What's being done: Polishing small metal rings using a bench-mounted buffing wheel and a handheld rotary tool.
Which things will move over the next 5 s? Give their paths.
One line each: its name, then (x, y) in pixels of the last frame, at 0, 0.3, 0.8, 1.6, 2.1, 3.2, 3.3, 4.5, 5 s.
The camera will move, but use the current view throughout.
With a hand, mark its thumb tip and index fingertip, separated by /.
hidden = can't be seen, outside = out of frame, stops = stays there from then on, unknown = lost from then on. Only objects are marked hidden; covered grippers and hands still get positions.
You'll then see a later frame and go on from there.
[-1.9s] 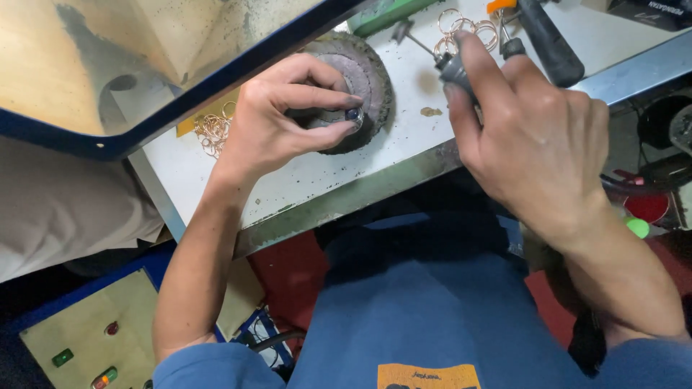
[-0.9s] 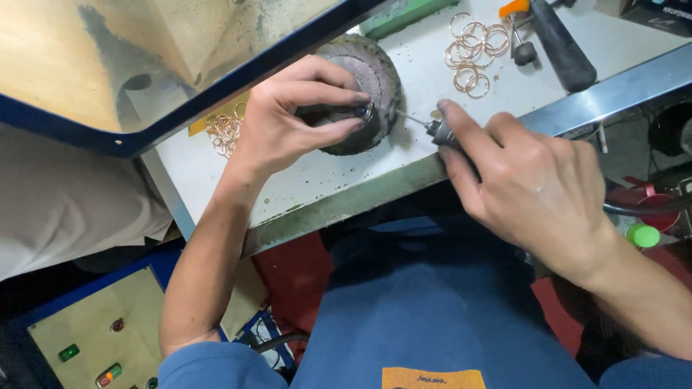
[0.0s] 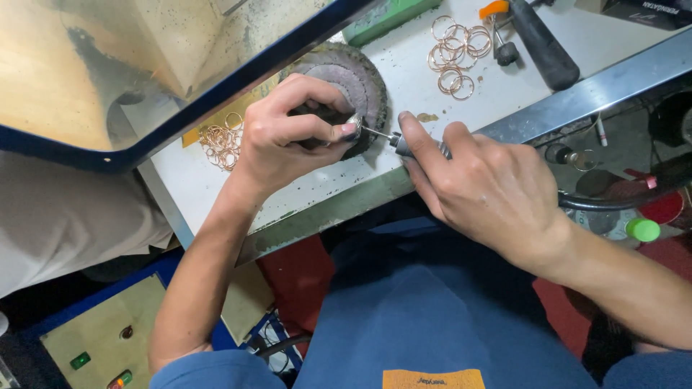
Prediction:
handheld rotary tool: (414, 147) (412, 146) (412, 146) (440, 142) (413, 148) (417, 152) (417, 152) (461, 60) (467, 114)
left hand: (357, 122)/(332, 142) (356, 122)/(328, 142) (356, 121)/(328, 141) (352, 127)/(327, 144) (354, 130)/(328, 144) (358, 129)/(331, 143) (358, 129)/(331, 142) (349, 129)/(342, 103) (350, 130)/(350, 127)
right hand: (411, 160)/(408, 116) (409, 159)/(408, 116) (410, 162)/(410, 116) (430, 159)/(428, 112) (408, 161)/(406, 119) (416, 161)/(412, 121) (416, 162)/(411, 122) (453, 74)/(467, 22) (458, 124)/(465, 76)

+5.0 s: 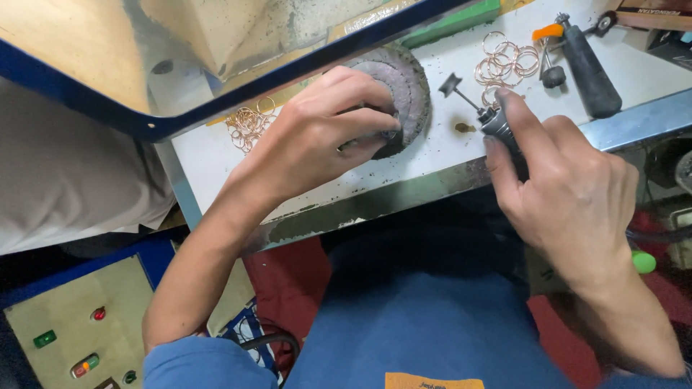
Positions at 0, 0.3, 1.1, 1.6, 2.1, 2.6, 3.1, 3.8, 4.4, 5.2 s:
handheld rotary tool: (502, 130) (493, 137) (519, 172) (542, 151) (531, 143) (537, 142) (456, 196) (451, 199) (524, 178) (463, 156)
silver ring with dark stone: hidden (388, 118) (411, 122) stops
black rubber finger sleeve: hidden hidden hidden hidden (140, 64) (162, 124) (388, 211) (331, 206) (248, 213) (151, 221)
left hand: (390, 130)/(393, 126) (378, 134)/(386, 122) (378, 106)/(394, 85) (308, 178)/(305, 166) (148, 62)/(154, 39) (163, 130)/(135, 127) (366, 210)/(351, 205) (339, 235)/(344, 183) (174, 34)/(162, 66) (188, 213)/(172, 200)
right hand: (490, 138)/(505, 92) (483, 148)/(493, 97) (503, 180)/(517, 139) (533, 157)/(536, 120) (512, 149)/(529, 111) (521, 152)/(535, 112) (418, 226)/(412, 186) (412, 215)/(410, 183) (467, 187)/(474, 163) (442, 151)/(443, 132)

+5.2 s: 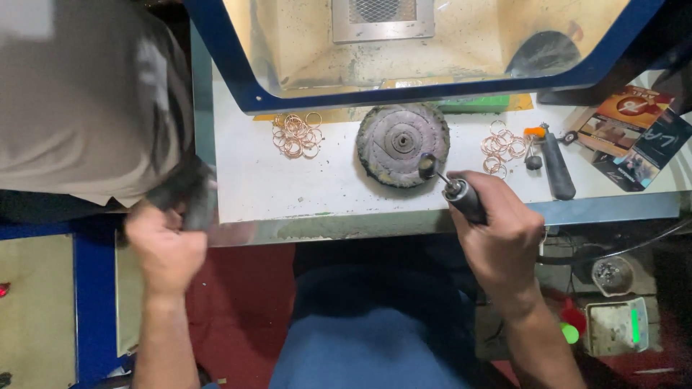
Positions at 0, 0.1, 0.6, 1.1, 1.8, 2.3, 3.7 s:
handheld rotary tool: (465, 200) (450, 187) (447, 173) (457, 198) (430, 189) (482, 141) (460, 223)
silver ring with dark stone: (428, 165) (428, 165) (428, 165) (408, 179) (404, 179) (400, 179) (402, 185)
black rubber finger sleeve: (175, 186) (254, 214) (381, 159) (403, 162) (405, 166) (397, 165) (395, 172)
black rubber finger sleeve: (199, 205) (262, 240) (388, 207) (408, 193) (398, 196) stops
left hand: (211, 190)/(201, 173) (277, 222)/(279, 205) (393, 195)/(387, 162) (386, 202)/(379, 194) (390, 180)/(416, 158) (382, 182)/(365, 187) (372, 169)/(404, 160)
right hand: (448, 193)/(454, 178) (436, 176)/(441, 167) (438, 169)/(444, 154) (428, 192)/(453, 180) (412, 187)/(426, 168) (474, 144)/(495, 126) (449, 224)/(459, 197)

